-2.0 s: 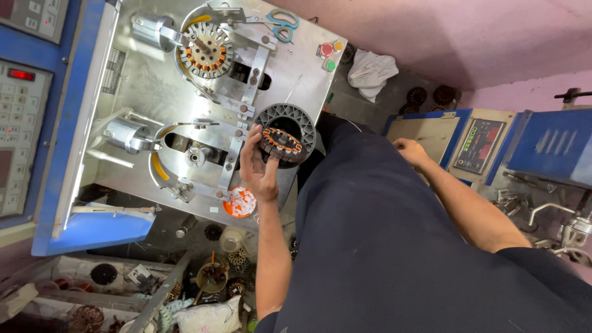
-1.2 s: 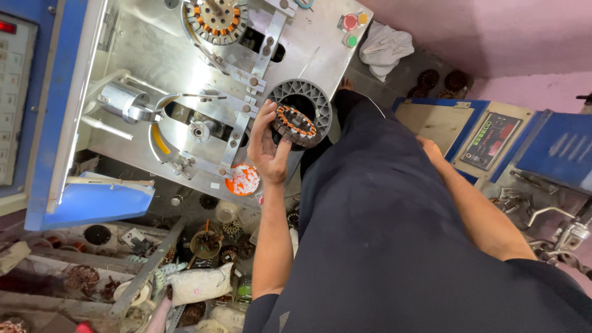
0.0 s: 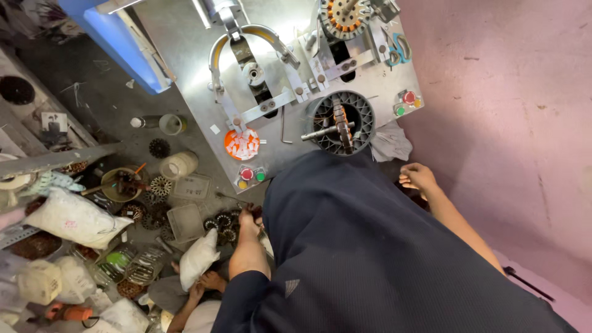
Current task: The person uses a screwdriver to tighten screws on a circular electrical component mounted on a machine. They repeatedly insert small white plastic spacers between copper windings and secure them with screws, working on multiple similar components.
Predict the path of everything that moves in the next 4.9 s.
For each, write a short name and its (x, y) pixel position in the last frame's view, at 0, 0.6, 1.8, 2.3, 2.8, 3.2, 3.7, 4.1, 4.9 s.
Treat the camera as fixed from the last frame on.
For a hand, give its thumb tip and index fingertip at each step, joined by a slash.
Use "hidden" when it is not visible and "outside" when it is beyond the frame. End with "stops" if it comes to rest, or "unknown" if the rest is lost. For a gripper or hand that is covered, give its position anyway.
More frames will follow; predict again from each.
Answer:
copper-wound stator with steel shaft: (342, 128) (342, 128) (348, 139) (349, 141) (351, 138) (348, 144) (349, 133) stops
green-handled screwdriver: hidden hidden (402, 142) (381, 143) (396, 120) (374, 114) (440, 194) (437, 284) (394, 151)
left hand: (246, 201)/(250, 202) (219, 196)/(219, 191) (362, 161)/(353, 111) (347, 147)/(353, 123) (346, 142)/(354, 121) (347, 143)/(352, 125) (267, 157)/(261, 154) (269, 155)/(267, 151) (361, 163)/(357, 155)
right hand: (402, 168)/(400, 167) (390, 136)/(391, 125) (378, 143)/(423, 128) (367, 145)/(393, 145) (376, 122)/(405, 106) (360, 128)/(374, 104) (428, 193)/(467, 186) (401, 272)/(411, 281) (367, 158)/(374, 147)

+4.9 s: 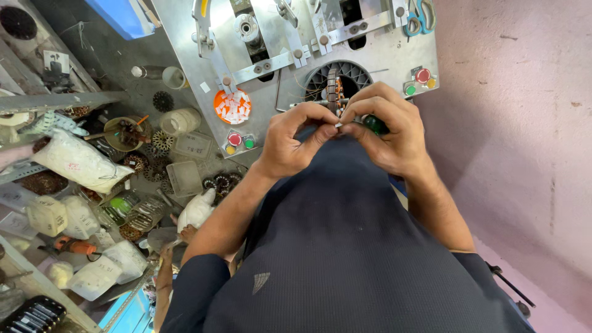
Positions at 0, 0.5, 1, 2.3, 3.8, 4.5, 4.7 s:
copper-wound stator with steel shaft: (334, 91) (334, 91) (334, 91) (334, 91) (342, 113) stops
green-handled screwdriver: (372, 122) (364, 123) (355, 117) (369, 134) (368, 133) (384, 106) (384, 103)
small white plastic spacer: (339, 125) (332, 138) (322, 119) (344, 125) (350, 114) (350, 116) hidden
left hand: (334, 130)/(332, 121) (325, 138)/(328, 133) (252, 108)/(253, 107) (336, 126)/(335, 118) (337, 113)/(347, 101) (338, 119)/(347, 97) (340, 121)/(348, 97)
right hand: (341, 126)/(350, 115) (342, 138)/(341, 131) (329, 120)/(330, 113) (351, 123)/(355, 119) (353, 117)/(353, 111) stops

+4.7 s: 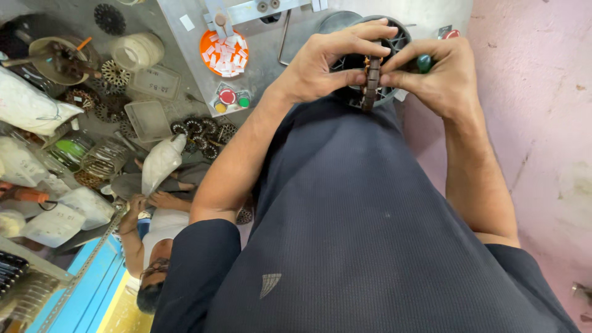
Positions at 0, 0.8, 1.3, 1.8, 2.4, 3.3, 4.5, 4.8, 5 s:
copper-wound stator with steel shaft: (372, 79) (372, 77) (366, 74) (394, 67) (426, 53) (424, 54) (425, 61) stops
green-handled screwdriver: (423, 64) (422, 55) (408, 59) (464, 4) outside outside outside outside outside
left hand: (367, 83)/(383, 53) (362, 93)/(384, 52) (361, 73)/(375, 50) (397, 112)/(416, 11) (424, 94)/(446, 6) (428, 90)/(443, 7) (428, 96)/(446, 16) (429, 95)/(448, 18) (425, 99)/(445, 16)
right hand: (383, 77)/(387, 67) (382, 77)/(388, 61) (376, 72)/(377, 58) outside outside outside outside outside outside

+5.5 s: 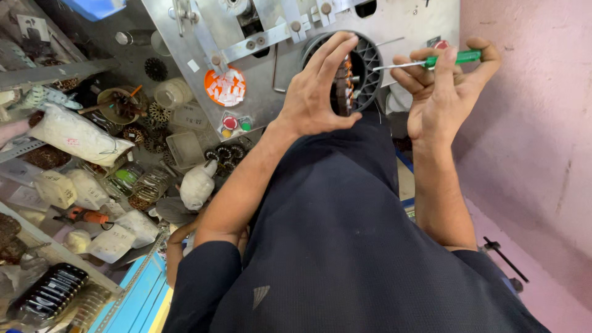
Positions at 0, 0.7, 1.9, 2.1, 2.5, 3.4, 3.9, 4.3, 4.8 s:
copper-wound stator with steel shaft: (344, 85) (331, 99) (325, 89) (330, 78) stops
green-handled screwdriver: (435, 61) (370, 124) (372, 64) (390, 67) (448, 43) (397, 57) (403, 64) (389, 82) (371, 105)
small white plastic spacer: hidden hidden hidden hidden hidden hidden hidden (282, 91) (332, 97)
left hand: (357, 117)/(352, 40) (325, 99)/(337, 69) (326, 88)/(334, 60) (297, 74)/(292, 57) (225, 94)/(219, 87) (237, 88)/(234, 83) (234, 87)/(230, 81) (270, 89)/(271, 80) (323, 100)/(324, 92)
right hand: (446, 53)/(468, 40) (354, 112)/(389, 130) (353, 72)/(381, 40) (373, 67)/(414, 47) (422, 52)/(487, 14) (372, 61)/(422, 21) (386, 61)/(426, 22) (320, 108)/(306, 95) (338, 99)/(345, 92)

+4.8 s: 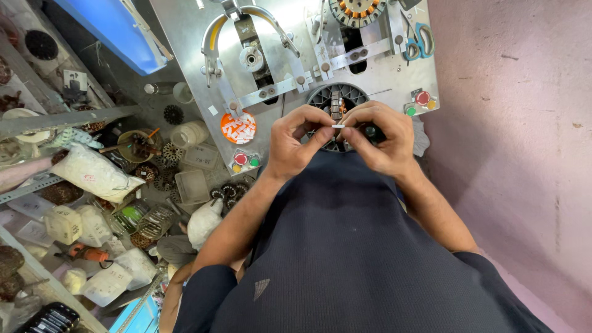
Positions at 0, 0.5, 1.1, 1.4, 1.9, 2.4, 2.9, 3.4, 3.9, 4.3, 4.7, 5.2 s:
copper-wound stator with steel shaft: (337, 109) (337, 109) (337, 109) (337, 109) (337, 109) (344, 127) (344, 126) (343, 128) (342, 130) (344, 133) (345, 133) (342, 128)
green-handled screwdriver: (370, 132) (371, 134) (373, 137) (373, 138) (376, 152) (379, 142) (376, 151) (368, 149) (379, 128) (380, 114) (385, 117) (376, 121)
small white plastic spacer: (338, 127) (337, 130) (338, 135) (343, 132) (347, 137) (353, 125) (352, 131) (351, 131) hidden hidden hidden hidden
left hand: (330, 130)/(330, 123) (331, 132)/(328, 127) (334, 136)/(334, 132) (338, 137)/(336, 130) (343, 139)/(341, 133) (339, 131)/(344, 110) (341, 134)/(346, 116) (339, 130)/(346, 116) (339, 131)/(345, 114) (338, 138)/(345, 114) (339, 139)/(341, 115) (338, 134)/(339, 116)
right hand: (343, 129)/(348, 122) (344, 129)/(348, 123) (344, 133)/(344, 128) (348, 133)/(351, 127) (350, 138)/(355, 134) (357, 127)/(360, 123) (355, 132)/(358, 129) (360, 135)/(355, 133) (358, 133)/(358, 128) stops

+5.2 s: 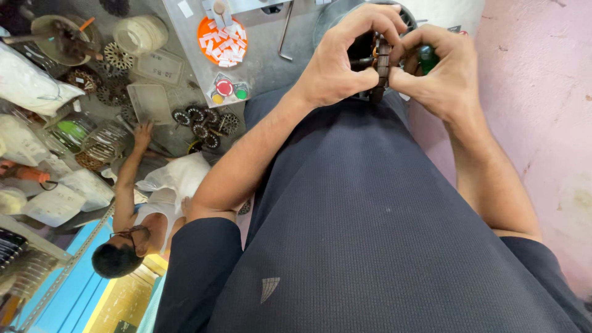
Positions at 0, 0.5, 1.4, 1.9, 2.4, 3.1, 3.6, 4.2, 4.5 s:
green-handled screwdriver: (426, 59) (469, 55) (433, 104) (421, 80) (456, 62) (449, 69) (480, 57) (478, 60) (460, 69)
small white plastic spacer: hidden hidden hidden hidden hidden hidden hidden (215, 33) (234, 32)
left hand: (376, 70)/(388, 44) (382, 103)/(400, 14) (372, 68)/(391, 30) (373, 72)/(391, 39) (375, 67)/(395, 40) (363, 57)/(377, 28) (223, 44)/(219, 34) (216, 42)/(209, 29) (234, 35)/(230, 23)
right hand: (393, 70)/(399, 60) (492, 45)/(501, 43) (408, 90)/(464, 111) (402, 77)/(440, 92) (426, 54)/(488, 43) (432, 57)/(483, 50) (461, 50)/(523, 32) (478, 41)/(506, 16) (442, 55)/(440, 34)

